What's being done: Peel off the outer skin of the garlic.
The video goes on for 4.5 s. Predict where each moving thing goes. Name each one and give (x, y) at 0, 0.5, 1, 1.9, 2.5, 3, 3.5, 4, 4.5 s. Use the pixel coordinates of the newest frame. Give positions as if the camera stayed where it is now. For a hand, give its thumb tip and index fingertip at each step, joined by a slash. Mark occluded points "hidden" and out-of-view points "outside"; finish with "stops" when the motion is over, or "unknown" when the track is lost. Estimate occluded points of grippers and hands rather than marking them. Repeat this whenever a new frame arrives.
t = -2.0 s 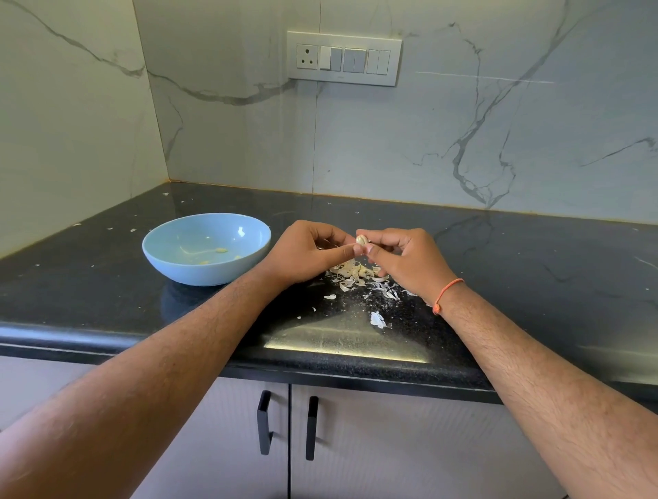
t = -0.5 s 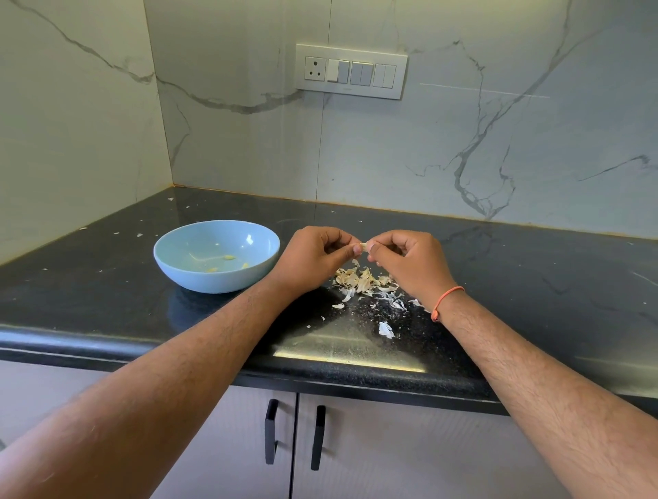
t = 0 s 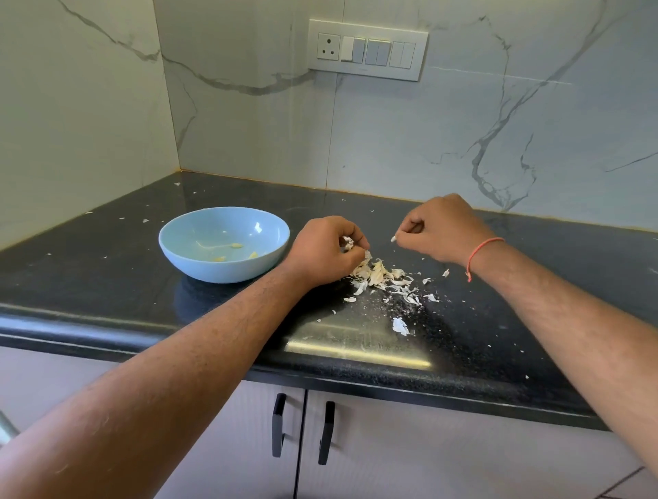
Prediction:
small garlic clove: (395, 239) (388, 249) (377, 238) (374, 235) (369, 238) (377, 237) (371, 235) (376, 229) (375, 231)
left hand: (362, 248)/(366, 249) (368, 250)/(371, 228) (371, 249)/(363, 240) (372, 238)/(373, 237) (363, 238)/(364, 241) (370, 235)/(370, 236) (365, 228)/(365, 236) (365, 239)/(364, 243) (369, 230)/(368, 228)
right hand: (401, 233)/(400, 239) (392, 243)/(397, 253) (385, 239)/(383, 242) (380, 238)/(378, 238) (379, 239)/(372, 246) (381, 235)/(382, 246) (381, 233)/(375, 240) (384, 231)/(380, 236) (381, 236)/(381, 235)

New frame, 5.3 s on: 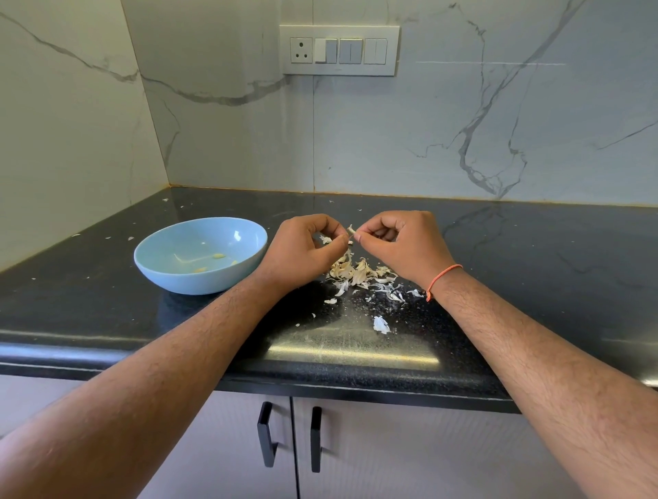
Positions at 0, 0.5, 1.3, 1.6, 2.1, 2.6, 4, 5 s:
small garlic clove: (354, 233) (353, 234) (353, 232) (353, 236) (354, 235) (353, 232) (347, 225) (244, 230)
left hand: (344, 237)/(342, 242) (347, 231)/(347, 233) (346, 231)/(347, 238) (343, 234)/(346, 240) (347, 235)/(348, 240) (343, 230)/(347, 237) (338, 221)/(344, 228) (209, 224)/(212, 232)
right hand: (360, 236)/(360, 236) (355, 236)/(359, 234) (360, 234)/(360, 232) (359, 238)/(358, 239) (361, 234)/(360, 236) (360, 233)/(359, 236) (366, 242)/(361, 232) (249, 228)/(253, 236)

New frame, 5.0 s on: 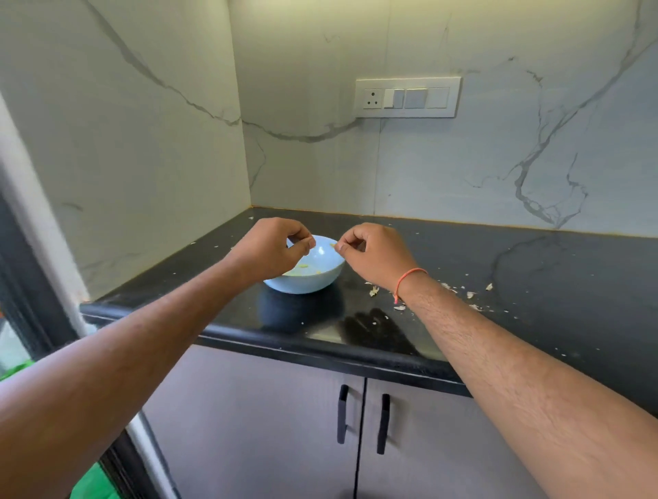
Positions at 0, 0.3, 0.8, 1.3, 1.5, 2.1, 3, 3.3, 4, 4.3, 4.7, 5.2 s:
small garlic clove: hidden hidden hidden hidden hidden (421, 283) (432, 251) stops
left hand: (309, 240)/(310, 246) (317, 246)/(314, 247) (375, 287)/(371, 289) (395, 259)/(394, 259) (403, 262)/(408, 257) (397, 259)/(413, 256) (429, 259)/(429, 255) (427, 255)/(425, 257) (428, 251)/(429, 246) (429, 247)/(429, 246) (426, 251)/(427, 245) (417, 251)/(422, 244)
right hand: (338, 244)/(340, 251) (348, 242)/(343, 239) (417, 288)/(415, 283) (427, 255)/(420, 261) (430, 253)/(422, 255) (425, 285)/(423, 281) (438, 258)/(438, 246) (442, 254)/(442, 241) (435, 253)/(434, 258) (440, 248)/(436, 249) (443, 247)/(440, 247) (447, 261)/(449, 269)

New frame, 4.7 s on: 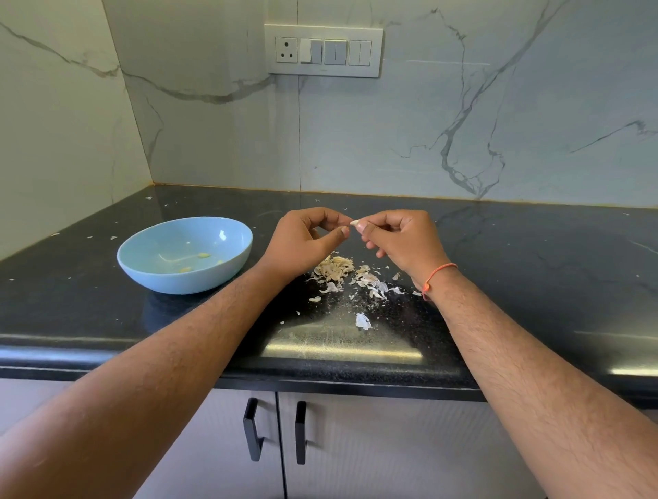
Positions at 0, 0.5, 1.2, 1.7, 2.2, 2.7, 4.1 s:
small garlic clove: (356, 223) (355, 229) (354, 236) (351, 233) (346, 235) (350, 227) (354, 230)
left hand: (345, 229)/(347, 223) (337, 230)/(342, 222) (347, 236)/(349, 232) (343, 226)/(345, 236) (343, 225)/(345, 236) (345, 228)/(343, 237) (345, 228)/(344, 231)
right hand: (363, 225)/(360, 225) (370, 239)/(372, 249) (356, 235)/(355, 240) (356, 236)/(354, 235) (353, 237)/(350, 239) (358, 229)/(357, 228) (357, 232)/(359, 235)

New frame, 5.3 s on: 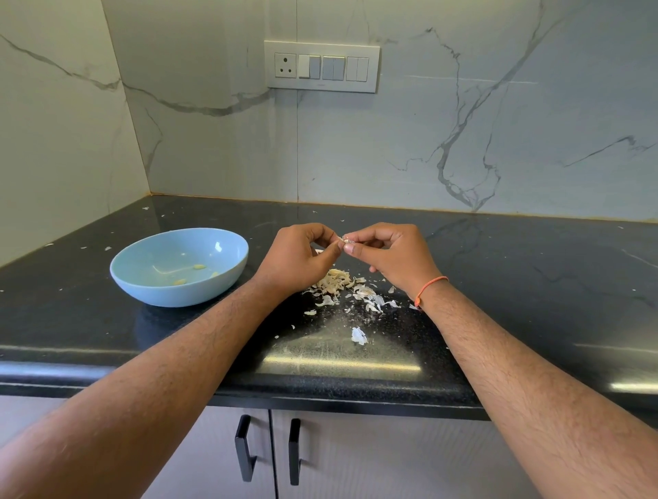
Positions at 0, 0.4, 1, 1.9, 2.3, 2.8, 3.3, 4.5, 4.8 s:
left hand: (340, 243)/(338, 248) (348, 242)/(344, 245) (341, 237)/(340, 242) (338, 230)/(340, 251) (337, 229)/(339, 246) (337, 229)/(334, 243) (342, 234)/(339, 241) (340, 236)/(333, 243) (336, 235)/(334, 243)

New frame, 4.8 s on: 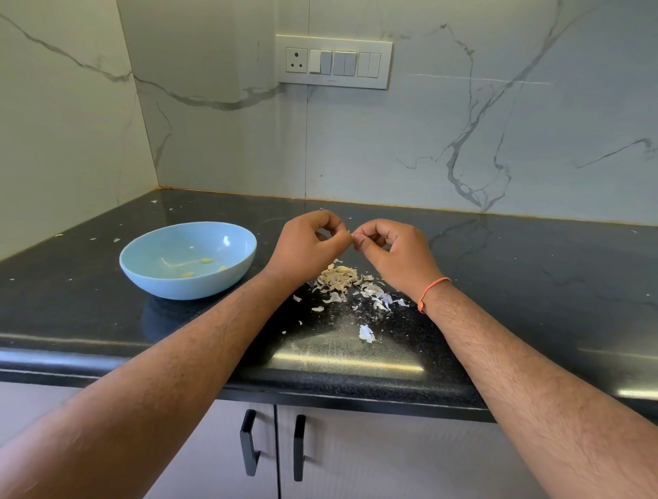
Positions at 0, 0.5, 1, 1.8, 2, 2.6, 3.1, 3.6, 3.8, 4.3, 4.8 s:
left hand: (345, 232)/(342, 240) (344, 236)/(344, 237) (347, 227)/(349, 228) (344, 231)/(346, 237) (343, 230)/(349, 219) (348, 228)/(348, 225) (356, 240)/(348, 245) (353, 249)/(346, 253) (352, 248)/(349, 251) (352, 232)/(353, 235) (350, 230)/(351, 244)
right hand: (356, 238)/(354, 242) (364, 228)/(361, 226) (361, 234)/(361, 230) (357, 242)/(361, 228) (358, 240)/(362, 225) (360, 237)/(357, 235) (363, 238)/(363, 241) (360, 247)/(360, 248) (362, 237)/(362, 239) (364, 230)/(362, 232) (360, 233)/(358, 238)

